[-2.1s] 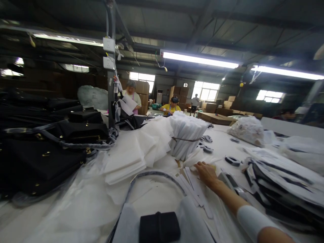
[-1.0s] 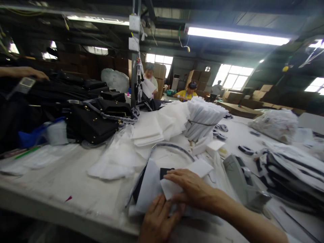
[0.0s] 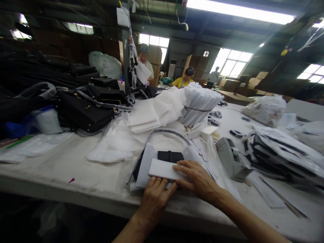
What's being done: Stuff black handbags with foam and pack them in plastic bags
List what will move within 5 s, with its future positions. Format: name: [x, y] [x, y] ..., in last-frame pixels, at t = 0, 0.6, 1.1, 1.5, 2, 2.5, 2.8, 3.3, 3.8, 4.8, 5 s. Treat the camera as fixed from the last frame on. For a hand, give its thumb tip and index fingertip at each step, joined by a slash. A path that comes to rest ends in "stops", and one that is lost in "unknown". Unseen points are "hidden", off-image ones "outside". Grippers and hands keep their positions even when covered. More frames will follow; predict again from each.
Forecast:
left hand: [172, 189]/[179, 180] [167, 194]/[173, 185] [166, 194]/[169, 187] [171, 195]/[177, 182] [169, 190]/[168, 174] [167, 192]/[172, 184] [169, 191]/[170, 182] [168, 191]/[171, 179] [170, 186]/[172, 176] [167, 185]/[171, 177] [168, 182]/[173, 174]
right hand: [178, 181]/[173, 168] [174, 183]/[168, 173] [176, 186]/[169, 176] [173, 189]/[169, 176] [174, 185]/[169, 174] [178, 184]/[171, 177] [177, 184]/[170, 177] [185, 187]/[172, 178] [184, 185]/[172, 176] [181, 187]/[172, 176] [180, 187]/[173, 172]

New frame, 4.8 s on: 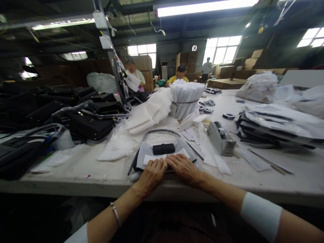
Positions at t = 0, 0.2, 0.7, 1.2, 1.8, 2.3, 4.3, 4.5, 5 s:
black handbag covered in thin foam sheet: [164, 155] [164, 153] [164, 152] [163, 150] [162, 151] [160, 150] [155, 150] [158, 155] [161, 154]
white rectangular foam pad: [166, 159] [166, 156] [165, 155] [164, 151] [161, 154] [158, 152] [153, 152] [157, 158] [161, 158]
long translucent wrapping strip: hidden hidden hidden hidden [207, 149] [207, 149] hidden [201, 151] [202, 154]
left hand: [161, 168]/[165, 162] [162, 165]/[165, 159] [160, 165]/[165, 154] [157, 158]/[163, 152] [155, 162]/[164, 155] [155, 162]/[163, 154] [145, 161]/[155, 153] [150, 166]/[159, 161] [155, 166]/[165, 160]
right hand: [174, 168]/[166, 161] [173, 169]/[166, 157] [171, 160]/[165, 155] [174, 157]/[167, 151] [176, 162]/[171, 155] [222, 168]/[222, 163] unknown

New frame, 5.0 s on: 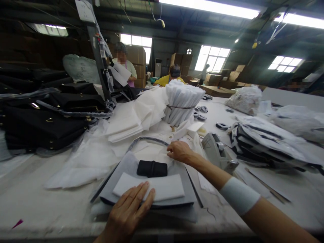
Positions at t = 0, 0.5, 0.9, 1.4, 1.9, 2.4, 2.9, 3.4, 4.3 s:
black handbag covered in thin foam sheet: [150, 180] [147, 178] [143, 180] [141, 177] [141, 176] [142, 171] [142, 172] [143, 174] [144, 174]
white rectangular foam pad: [150, 188] [147, 182] [142, 187] [141, 184] [144, 180] [145, 176] [146, 175] [146, 179] [147, 183]
long translucent wrapping strip: [197, 172] [197, 168] [200, 172] [162, 177] [163, 189] [161, 182] [161, 182] [167, 209] [168, 204]
left hand: [140, 203]/[155, 191] [137, 199]/[152, 187] [132, 203]/[147, 190] [139, 199]/[151, 186] [140, 195]/[150, 183] [142, 189]/[150, 178] [142, 189]/[151, 178] [142, 193]/[151, 181] [156, 181]/[154, 186]
right hand: [170, 153]/[170, 151] [169, 147]/[169, 145] [166, 144]/[165, 146] [165, 191]/[161, 186] [188, 237]/[175, 217] [178, 215]/[178, 220] [179, 221]/[178, 227] [166, 185]/[164, 187] [163, 190]/[161, 181]

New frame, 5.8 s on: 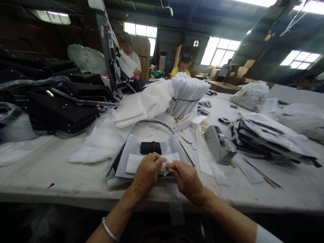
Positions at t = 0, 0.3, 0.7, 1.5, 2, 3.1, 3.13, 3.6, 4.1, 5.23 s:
long translucent wrapping strip: [171, 181] [172, 182] [172, 182] [171, 180] [172, 180] [171, 165] [171, 164] [168, 158] [169, 157] hidden
left hand: [160, 164]/[167, 161] [164, 168]/[168, 168] [164, 168]/[167, 168] [167, 176]/[168, 167] [164, 172]/[169, 168] [164, 173]/[170, 170] [163, 173]/[170, 170] [166, 169]/[168, 169] [165, 167]/[167, 166] unknown
right hand: [173, 170]/[169, 171] [175, 173]/[169, 173] [176, 175]/[170, 174] [169, 173]/[171, 177] [181, 207]/[177, 199] [180, 178]/[173, 181] [179, 175]/[173, 178] [167, 159]/[168, 162] [167, 156]/[169, 159] unknown

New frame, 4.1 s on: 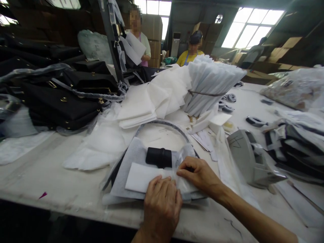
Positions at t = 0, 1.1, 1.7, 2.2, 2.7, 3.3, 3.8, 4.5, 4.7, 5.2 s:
black handbag covered in thin foam sheet: [157, 172] hidden hidden [159, 171] [159, 173] [158, 172] [157, 172] [158, 173] [159, 173] [176, 173]
white rectangular foam pad: [160, 180] hidden hidden [158, 180] [160, 180] [161, 180] [161, 180] [162, 181] [163, 181] [180, 182]
long translucent wrapping strip: [181, 172] hidden hidden [182, 173] [181, 175] [181, 174] [180, 173] [178, 169] [180, 169] [197, 167]

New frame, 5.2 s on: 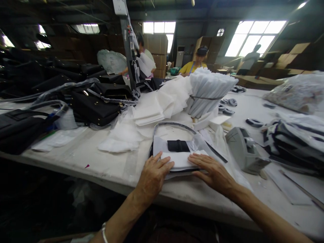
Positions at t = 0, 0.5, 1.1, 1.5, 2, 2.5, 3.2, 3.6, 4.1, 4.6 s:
black handbag covered in thin foam sheet: [179, 155] [180, 153] [180, 153] [180, 154] [179, 155] [179, 154] [179, 154] [181, 152] [180, 148] [175, 147]
white rectangular foam pad: [183, 161] [186, 159] [184, 159] [185, 159] [185, 159] [184, 159] [183, 159] [185, 155] [181, 151] [175, 148]
left hand: [165, 169]/[173, 163] [159, 162]/[161, 166] [147, 166]/[155, 165] [157, 167]/[160, 161] [162, 176]/[162, 171] [161, 168]/[167, 163] [159, 171]/[166, 165] [157, 164]/[168, 158] [160, 164]/[168, 156] [154, 162]/[157, 154]
right hand: [192, 170]/[186, 159] [182, 169]/[178, 160] [181, 170]/[177, 160] [178, 169]/[174, 156] [175, 169]/[172, 158] [178, 171]/[170, 159] [179, 168]/[170, 160] [170, 170]/[170, 154] [168, 158]/[167, 155] [227, 171]/[220, 166]

